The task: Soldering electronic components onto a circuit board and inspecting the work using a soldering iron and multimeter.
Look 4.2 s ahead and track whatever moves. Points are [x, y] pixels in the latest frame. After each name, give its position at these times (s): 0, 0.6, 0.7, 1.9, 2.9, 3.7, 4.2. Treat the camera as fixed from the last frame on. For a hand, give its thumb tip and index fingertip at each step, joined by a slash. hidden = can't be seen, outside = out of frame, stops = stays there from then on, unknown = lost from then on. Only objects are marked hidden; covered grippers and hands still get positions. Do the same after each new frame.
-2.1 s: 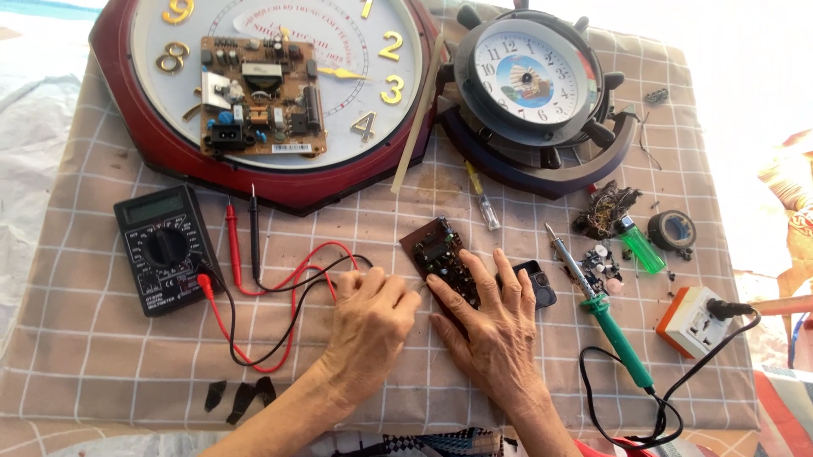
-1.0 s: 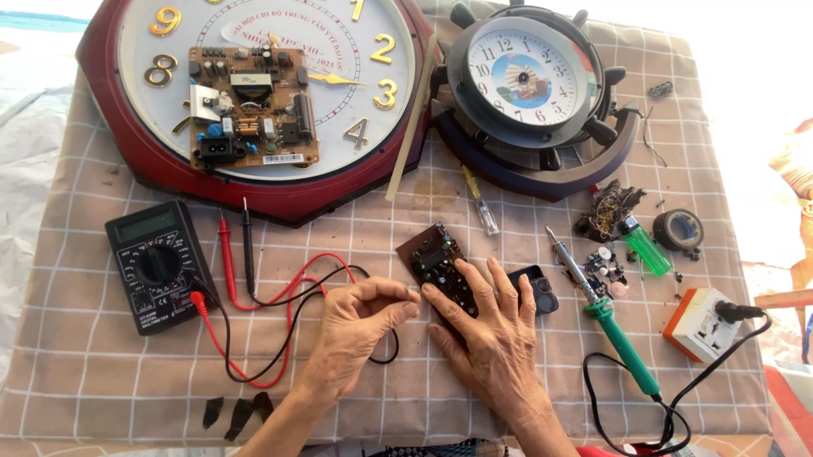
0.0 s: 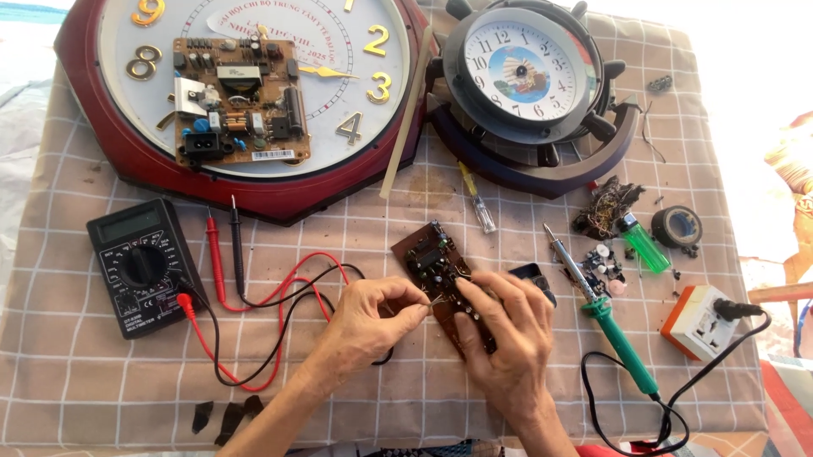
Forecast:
right hand: [459, 311]/[465, 280] [441, 297]/[452, 310] [441, 302]/[450, 310] [455, 304]/[454, 319] [445, 308]/[455, 317] [456, 312]/[456, 317] [471, 303]/[465, 303]

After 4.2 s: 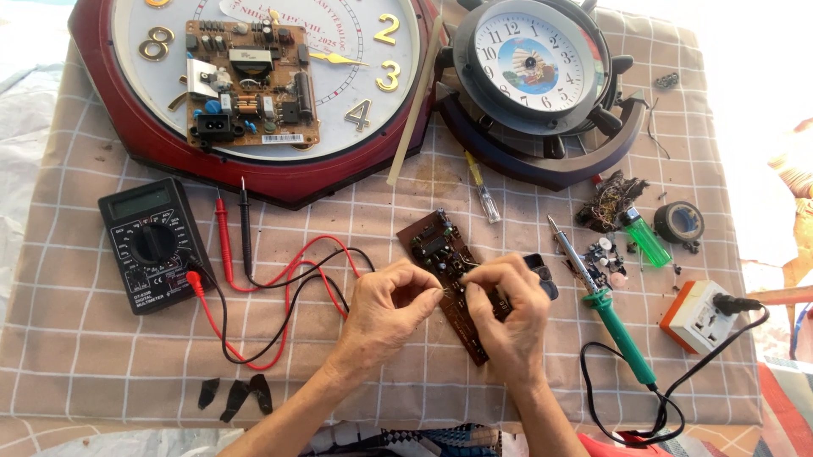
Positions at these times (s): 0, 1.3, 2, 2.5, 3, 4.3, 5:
thin white wire: [450, 288] [446, 285] [443, 290] [443, 289] [442, 290] [447, 290] [441, 273]
left hand: [440, 293]/[441, 298] [436, 290]/[437, 295] [437, 291]/[438, 298] [438, 290]/[439, 295] [441, 295]/[440, 298] [438, 291]/[437, 303] [432, 278]/[432, 284]
right hand: [473, 284]/[466, 284] [463, 285]/[461, 289] [445, 296]/[455, 304] [447, 291]/[456, 304] [445, 289]/[454, 301] [530, 290]/[531, 286] [523, 299]/[524, 302]

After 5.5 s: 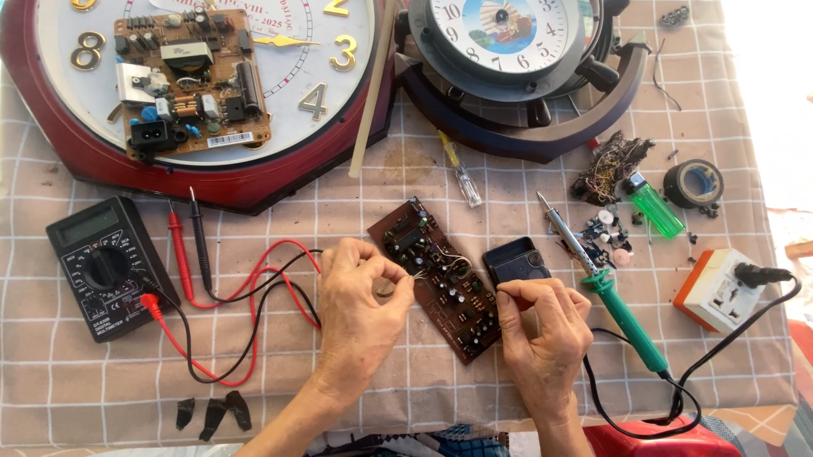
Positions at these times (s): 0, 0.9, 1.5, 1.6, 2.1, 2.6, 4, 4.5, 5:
right hand: [500, 291]/[502, 296] [413, 278]/[414, 274] [471, 263]/[478, 262] [479, 267]/[484, 264] [451, 282]/[454, 267] [423, 280]/[423, 274] [470, 293]/[476, 267] [471, 292]/[472, 272] [466, 291]/[463, 277]

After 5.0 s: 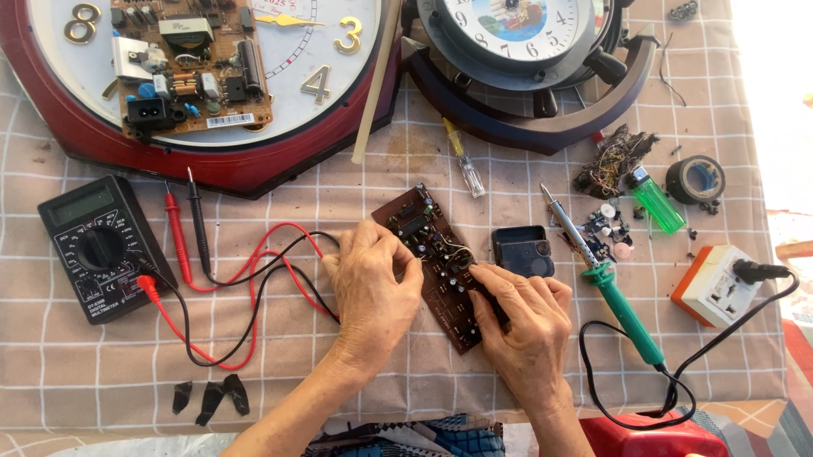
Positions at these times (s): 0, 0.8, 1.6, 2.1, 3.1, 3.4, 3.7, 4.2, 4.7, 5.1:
thin white wire: [420, 259] hidden [402, 273] [421, 267] [424, 269] [425, 268] [425, 264] [425, 266] [426, 268] [417, 272]
left hand: [410, 263]/[406, 274] [415, 265]/[412, 271] [429, 273]/[403, 263] [417, 264]/[407, 273] [418, 265]/[408, 275] [425, 269]/[412, 276] [420, 263]/[410, 276] [423, 266]/[412, 277] [423, 268]/[409, 281] [428, 277]/[402, 275]
right hand: [474, 286]/[471, 272] [474, 290]/[469, 275] [475, 295]/[473, 283] [477, 297]/[471, 284] [476, 296]/[470, 286] [478, 297]/[471, 286] [477, 295]/[471, 285] [477, 296]/[471, 286] [476, 301]/[471, 288] [476, 307]/[478, 292]

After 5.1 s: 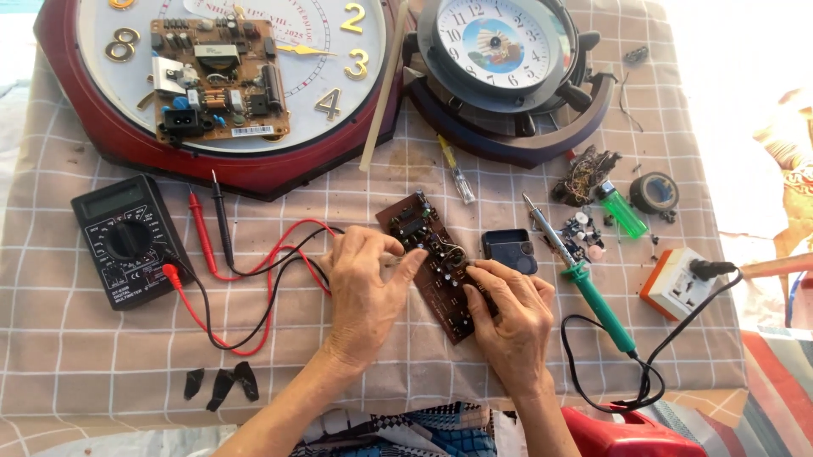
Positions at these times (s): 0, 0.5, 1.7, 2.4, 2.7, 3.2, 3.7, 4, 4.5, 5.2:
green-handled soldering iron: [579, 275] [579, 275] [584, 275] [510, 356] [420, 329] [579, 278] [538, 282] [526, 281] [521, 281] [559, 281]
left hand: [426, 254]/[403, 257] [322, 287]/[321, 291] [352, 318]/[344, 306] [488, 340]/[507, 322] [373, 317]/[395, 316] [390, 275]/[380, 264] [404, 245]/[397, 240] [404, 241]/[395, 241] [404, 242]/[395, 242] [411, 242]/[397, 241]
right hand: [467, 284]/[469, 270] [487, 279]/[485, 273] [582, 311]/[606, 274] [527, 383]/[548, 347] [475, 442]/[478, 404] [607, 278]/[582, 266] [555, 276]/[540, 267] [543, 278]/[530, 269] [537, 277]/[525, 267] [584, 277]/[572, 270]

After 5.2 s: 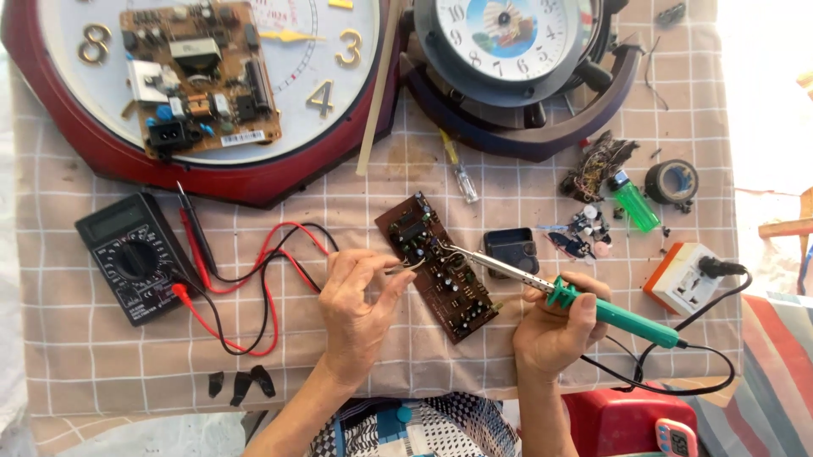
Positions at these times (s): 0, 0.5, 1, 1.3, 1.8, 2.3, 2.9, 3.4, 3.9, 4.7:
green-handled soldering iron: [564, 294] [570, 296] [580, 304] [575, 312] [563, 318] [537, 322] [534, 318] [530, 310] stops
translucent hot glue stick: [377, 88] [383, 69] [358, 58] [310, 291] [394, 337] [401, 322] stops
left hand: [413, 269]/[398, 267] [371, 39]/[370, 61] [360, 52]/[361, 49] [353, 281]/[364, 264] [396, 345]/[402, 303] [402, 332]/[402, 290] stops
right hand: [589, 296]/[578, 286] [594, 295]/[576, 284] [605, 304]/[583, 291] [601, 313]/[580, 298] [583, 323]/[568, 306] [558, 329]/[542, 311] [554, 324]/[539, 307] [548, 314]/[535, 298] [547, 303]/[532, 288] [550, 306]/[536, 294]

